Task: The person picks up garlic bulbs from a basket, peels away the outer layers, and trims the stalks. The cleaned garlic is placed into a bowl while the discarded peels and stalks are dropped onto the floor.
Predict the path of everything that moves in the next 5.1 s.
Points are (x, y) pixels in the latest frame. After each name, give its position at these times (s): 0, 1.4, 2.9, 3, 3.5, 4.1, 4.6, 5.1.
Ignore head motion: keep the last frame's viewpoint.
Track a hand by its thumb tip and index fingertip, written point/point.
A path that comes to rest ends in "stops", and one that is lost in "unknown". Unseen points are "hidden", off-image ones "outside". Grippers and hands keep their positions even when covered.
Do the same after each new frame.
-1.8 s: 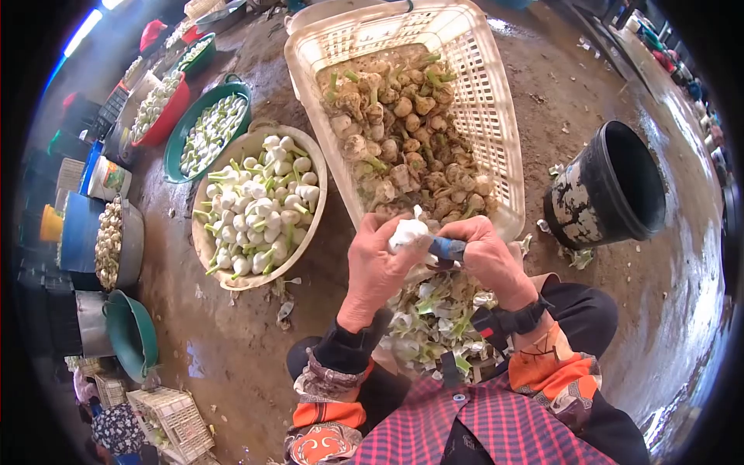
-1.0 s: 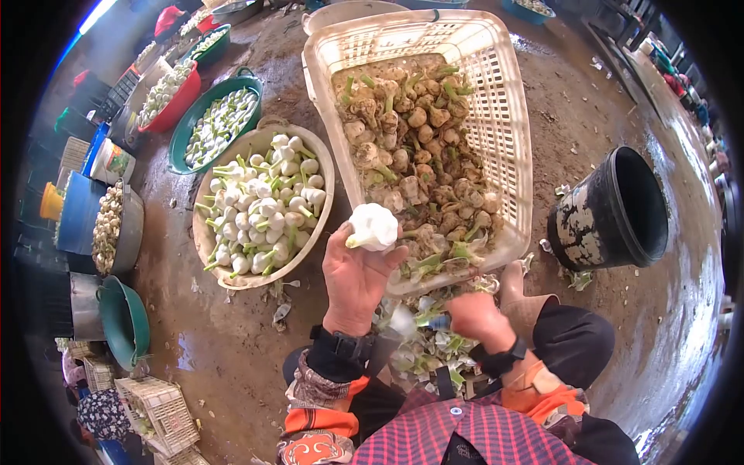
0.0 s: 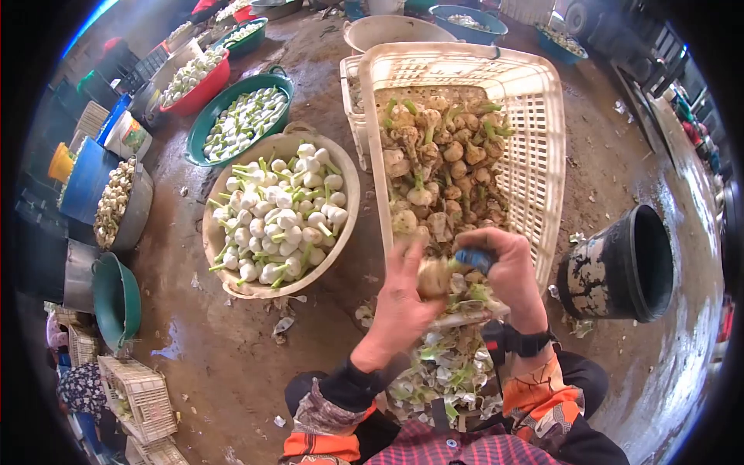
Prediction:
small paring knife: (470, 263) (461, 321) hidden (477, 313) (448, 274) (465, 253) (479, 235) (472, 295)
garlic bulb: (434, 278) (454, 338) (445, 318) (452, 321) (344, 269) hidden hidden hidden
garlic bulb: hidden hidden hidden hidden hidden hidden (444, 269) (439, 296)
left hand: (440, 286)/(423, 237) (435, 278)/(441, 272) (407, 269)/(425, 255) (421, 275)/(428, 255) (324, 240)/(341, 233) (328, 250)/(334, 233) (441, 303)/(415, 267) (447, 318)/(427, 279)
right hand: (462, 250)/(458, 238) (456, 308)/(455, 292) (472, 326)/(470, 318) (479, 313)/(477, 298) (447, 272)/(436, 263) (433, 186)/(435, 178) (472, 249)/(457, 239) (478, 283)/(466, 260)

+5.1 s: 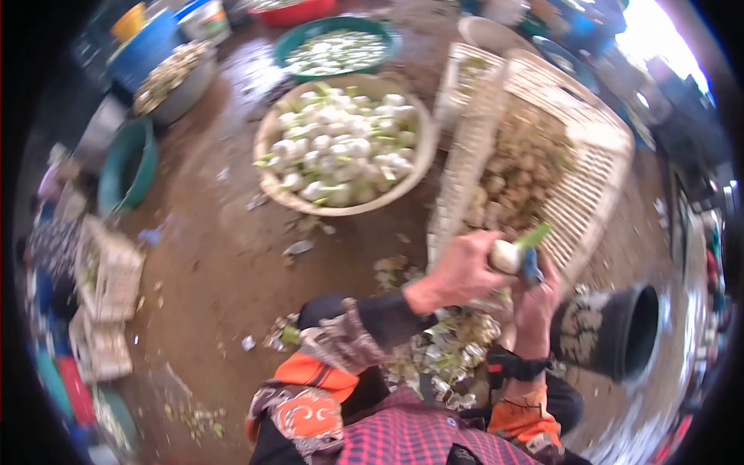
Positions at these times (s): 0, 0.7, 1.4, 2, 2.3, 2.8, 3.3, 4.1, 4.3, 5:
small paring knife: (529, 267) (532, 271) (525, 272) (532, 273) (529, 275) (508, 291) (520, 283) (527, 282) (511, 282) (500, 257)
garlic bulb: hidden hidden hidden hidden hidden hidden hidden (504, 269) (501, 266) (493, 289)
left hand: (510, 275)/(505, 237) (504, 245)/(512, 248) (516, 274)/(517, 231) (517, 260)/(517, 243) (512, 252)/(517, 246) (506, 249)/(517, 236) (511, 259)/(517, 240) (502, 278)/(507, 224) (494, 272)/(508, 218) (509, 284)/(501, 259)
right hand: (540, 258)/(532, 239) (527, 262)/(523, 255) (541, 247)/(531, 233) (533, 263)/(537, 244) (536, 266)/(541, 249) (516, 291)/(516, 268) (523, 283)/(531, 266) (527, 275)/(526, 255) (518, 285)/(518, 275) (505, 251)/(504, 234)

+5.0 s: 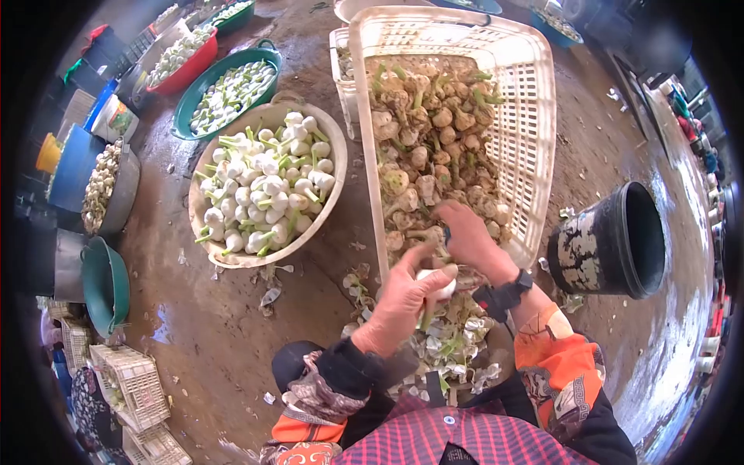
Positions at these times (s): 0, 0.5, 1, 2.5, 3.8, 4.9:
small paring knife: (445, 235) (428, 194) (483, 252) (492, 258) (406, 213) (467, 271)
garlic bulb: (437, 284) (424, 272) (421, 287) (421, 291) hidden hidden
garlic bulb: (394, 183) (407, 183) (434, 240) (474, 263) hidden hidden
garlic bulb: hidden hidden hidden hidden (395, 186) (443, 267)
left hand: (448, 274)/(437, 244) (419, 238)/(412, 226) (425, 250)/(428, 217) (450, 257)/(449, 231) (361, 227)/(374, 216) (458, 275)/(445, 249)
right hand: (448, 228)/(441, 209) (421, 186)/(418, 174) (466, 242)/(467, 211) (481, 256)/(477, 238) (414, 205)/(401, 189) (462, 267)/(462, 230)

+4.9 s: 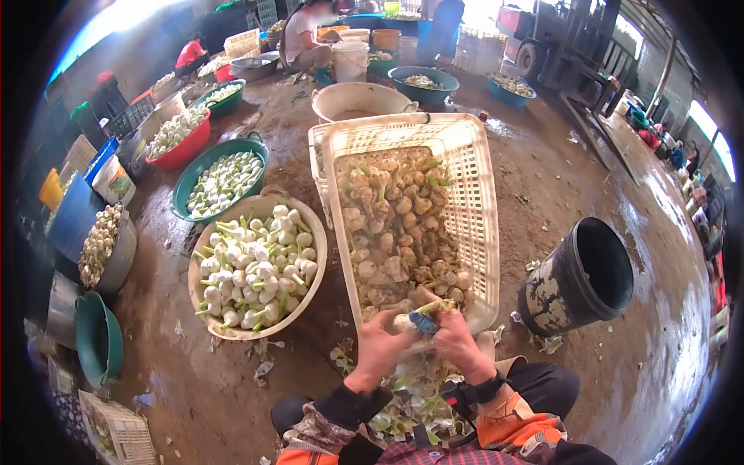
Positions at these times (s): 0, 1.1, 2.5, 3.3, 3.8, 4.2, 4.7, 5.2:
small paring knife: (423, 325) (423, 330) (433, 346) (452, 334) (408, 346) (401, 294) (409, 324) (415, 320)
garlic bulb: (403, 324) (401, 318) (400, 325) (383, 330) (384, 338) (382, 337) (386, 329) hidden
left hand: (416, 329)/(404, 311) (409, 327)/(410, 309) (393, 315)/(402, 299) (366, 311)/(392, 295) (365, 316)/(388, 301) (378, 317)/(381, 311) (391, 306)/(393, 300) (411, 327)/(394, 302)
right hand: (417, 322)/(416, 295) (421, 323)/(415, 319) (434, 343)/(429, 323) (455, 324)/(445, 325) (398, 347)/(400, 335) (406, 289)/(401, 276) (403, 309)/(401, 293) (405, 309)/(401, 291)

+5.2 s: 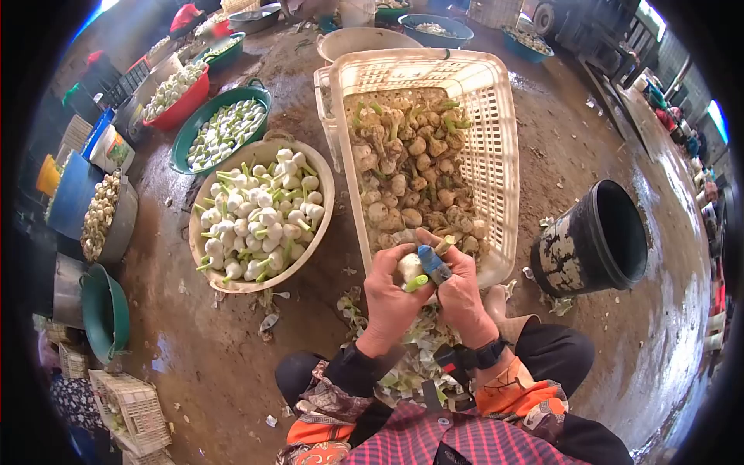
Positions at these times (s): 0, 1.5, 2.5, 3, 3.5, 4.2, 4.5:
small paring knife: (434, 267) (465, 276) (442, 274) (451, 292) (462, 290) (443, 276) (442, 285)
garlic bulb: hidden (423, 308) (410, 303) (406, 300) (405, 298) (407, 303) (412, 311)
garlic bulb: (410, 266) (434, 271) (422, 270) (416, 260) (412, 261) (418, 269) (437, 283)
left hand: (429, 276)/(411, 247) (434, 280)/(433, 253) (424, 277)/(423, 255) (401, 264)/(415, 251) (410, 266)/(412, 248) (422, 274)/(424, 264) (442, 295)/(442, 272)
right hand: (424, 255)/(419, 234) (467, 262)/(454, 257) (446, 277)/(445, 258) (455, 269)/(449, 258) (489, 266)/(480, 260) (455, 270)/(444, 253) (463, 274)/(450, 261)

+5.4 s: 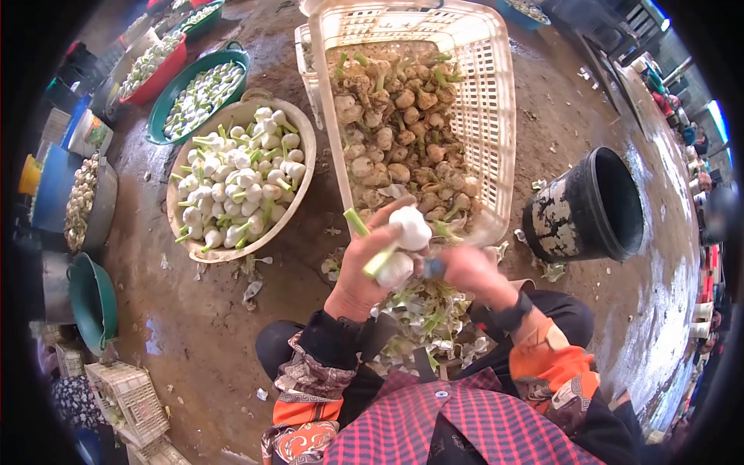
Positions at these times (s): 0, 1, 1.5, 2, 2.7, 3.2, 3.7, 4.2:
small paring knife: (432, 267) (540, 160) (449, 189) (437, 257) (457, 247) (466, 248) (446, 255) (497, 232)
garlic bulb: (409, 228) (613, 176) hidden hidden hidden hidden hidden hidden
garlic bulb: hidden hidden (438, 198) (430, 242) (433, 236) (440, 240) (414, 237) (407, 238)
left hand: (395, 229)/(414, 209) (439, 243)/(445, 236) (436, 248)/(414, 220) (445, 260)/(423, 216) (434, 252)/(426, 214) (408, 234)/(434, 233) (430, 238)/(418, 220) (399, 238)/(416, 214)
right hand: (450, 256)/(446, 253) (539, 165)/(536, 145) (445, 184)/(444, 182) (442, 217)/(433, 199) (457, 226)/(447, 222) (459, 238)/(452, 231) (447, 256)/(437, 240) (507, 210)/(502, 211)

